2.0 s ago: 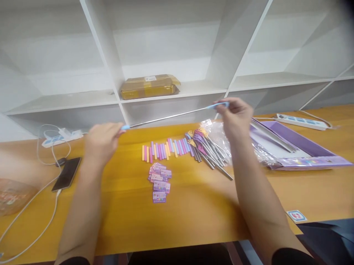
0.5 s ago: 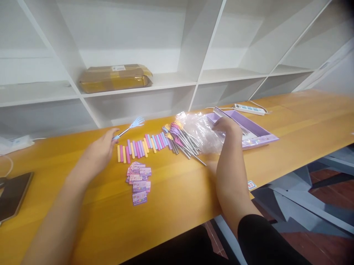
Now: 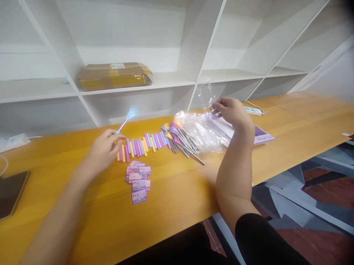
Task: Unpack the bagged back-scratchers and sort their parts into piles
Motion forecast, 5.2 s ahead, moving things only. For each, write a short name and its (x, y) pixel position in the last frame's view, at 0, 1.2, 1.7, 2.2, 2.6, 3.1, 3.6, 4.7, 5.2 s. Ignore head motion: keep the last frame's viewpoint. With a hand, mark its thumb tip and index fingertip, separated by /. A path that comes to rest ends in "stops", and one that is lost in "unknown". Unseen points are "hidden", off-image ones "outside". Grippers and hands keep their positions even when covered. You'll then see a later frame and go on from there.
blue telescopic back-scratcher: (119, 130) (153, 120) (134, 146) (137, 139) (138, 141) (116, 136) (113, 137) (120, 132) (115, 124)
clear plastic sleeve bag: (206, 99) (47, 79) (41, 107) (63, 118) (77, 114) (60, 116) (82, 126) (115, 125) (107, 115)
left hand: (120, 141)/(126, 140) (117, 134)/(113, 142) (90, 125)/(94, 133) (111, 131)/(110, 133) (127, 136)/(124, 136) (109, 130)/(110, 131) (110, 131)/(113, 133) (132, 141)/(132, 137) (131, 141)/(131, 142)
right hand: (213, 106)/(211, 109) (152, 120)/(148, 130) (135, 146)/(134, 148) (137, 139)/(137, 138) (134, 143)/(138, 128) (137, 145)/(146, 155) (139, 151)/(143, 149) (137, 157)/(138, 158) (138, 149)/(142, 151)

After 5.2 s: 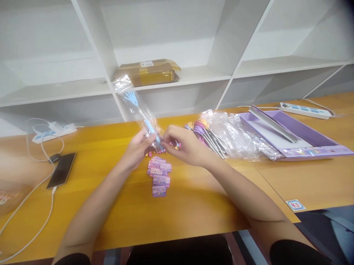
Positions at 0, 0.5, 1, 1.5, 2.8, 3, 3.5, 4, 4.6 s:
blue telescopic back-scratcher: (144, 118) (144, 115) (142, 118) (151, 117) (142, 155) (142, 160) (136, 158) (149, 161) (154, 164)
clear plastic sleeve bag: (138, 109) (135, 101) (127, 93) (144, 100) (142, 152) (142, 155) (138, 149) (148, 151) (152, 159)
purple header card: hidden hidden hidden hidden hidden hidden hidden (162, 143) (154, 148)
left hand: (158, 135)/(157, 137) (165, 145)/(160, 137) (163, 148)/(159, 153) (162, 147)/(164, 155) (137, 123)/(139, 119) (139, 124)/(135, 127) (142, 129)/(138, 138) (145, 129)/(140, 142) (148, 139)/(152, 145)
right hand: (164, 144)/(168, 146) (163, 141)/(169, 144) (156, 146)/(171, 148) (163, 141)/(165, 153) (152, 184)/(154, 189) (155, 191)/(155, 189) (161, 182)/(159, 173) (164, 145)/(167, 147) (162, 146)/(152, 139)

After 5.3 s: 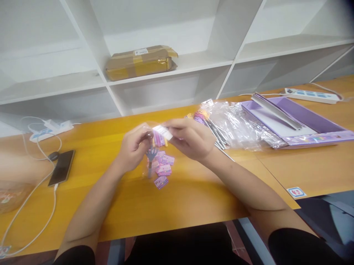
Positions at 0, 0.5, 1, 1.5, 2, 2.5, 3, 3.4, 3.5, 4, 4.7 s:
blue telescopic back-scratcher: (150, 162) (151, 164) (151, 161) (151, 162) (150, 164) (150, 164) (150, 160) (150, 162) (150, 161) (149, 160) (153, 147)
clear plastic sleeve bag: (150, 158) (150, 162) (150, 158) (151, 156) (151, 158) (150, 157) (150, 156) (149, 158) (149, 158) (149, 156) (150, 139)
purple header card: (163, 132) (171, 115) (163, 115) (158, 121) (155, 132) (154, 132) (152, 131) (152, 131) (157, 131) (154, 129) (137, 106)
left hand: (150, 138)/(153, 144) (155, 145)/(163, 126) (159, 143)/(155, 114) (155, 136)/(155, 114) (153, 145)/(155, 114) (157, 141)/(155, 115) (159, 135)/(158, 131) (158, 137)/(158, 134) (153, 134)/(158, 134) (148, 130)/(151, 128) (126, 118)/(116, 104)
right hand: (165, 136)/(168, 138) (171, 121)/(178, 122) (169, 121)/(172, 115) (168, 123)/(166, 122) (166, 129)/(159, 130) (158, 132)/(160, 113) (164, 131)/(156, 133) (158, 135)/(157, 134) (157, 133)/(162, 128) (157, 141)/(153, 132) (148, 154)/(149, 148)

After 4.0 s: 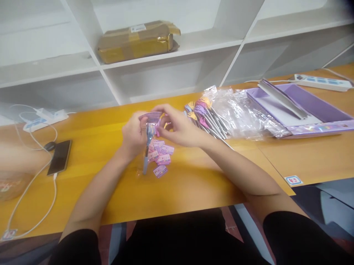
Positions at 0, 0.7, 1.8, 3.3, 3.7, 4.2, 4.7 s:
blue telescopic back-scratcher: (147, 149) (152, 136) hidden hidden hidden hidden hidden
clear plastic sleeve bag: (147, 146) (148, 127) hidden hidden hidden hidden hidden
purple header card: (152, 117) (133, 90) hidden hidden hidden hidden hidden
yellow handle grip: hidden hidden (138, 129) (138, 129) (138, 128) (137, 128) (133, 123)
left hand: (146, 117)/(149, 116) (120, 102)/(109, 87) (128, 110)/(128, 103) (139, 128)/(136, 126) (138, 131)/(135, 126) (139, 132)/(137, 130) (135, 126)/(135, 132)
right hand: (155, 130)/(151, 120) (146, 143)/(147, 137) unknown

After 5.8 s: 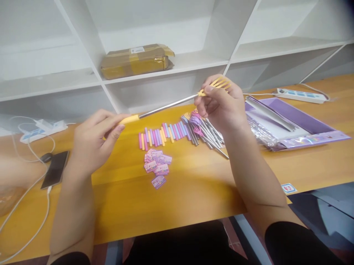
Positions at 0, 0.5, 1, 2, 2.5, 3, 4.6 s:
yellow handle grip: (126, 121) (120, 122) (123, 123) (138, 127) (140, 130) (134, 127) (60, 114)
yellow-claw telescopic back-scratcher: (183, 101) (174, 108) (175, 110) (170, 119) (164, 123) (156, 124) (159, 95)
left hand: (123, 126)/(132, 116) (118, 126)/(127, 118) (122, 126)/(130, 119) (136, 128)/(141, 124) (139, 130)/(145, 126) (133, 131)/(138, 127) (68, 112)/(69, 113)
right hand: (203, 85)/(206, 90) (196, 102)/(197, 102) (193, 106)/(194, 105) (177, 116)/(176, 118) (169, 120)/(168, 124) (168, 124)/(165, 124) (247, 77)/(249, 76)

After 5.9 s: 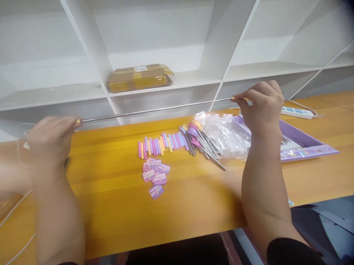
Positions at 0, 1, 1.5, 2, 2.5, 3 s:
yellow-claw telescopic back-scratcher: (158, 110) (156, 138) (156, 137) (155, 138) (154, 137) (153, 118)
right hand: (238, 96)/(233, 98) (166, 135)/(170, 144) (170, 132)/(166, 137) (167, 135)/(164, 138) (169, 132)/(165, 136) (202, 105)/(198, 109)

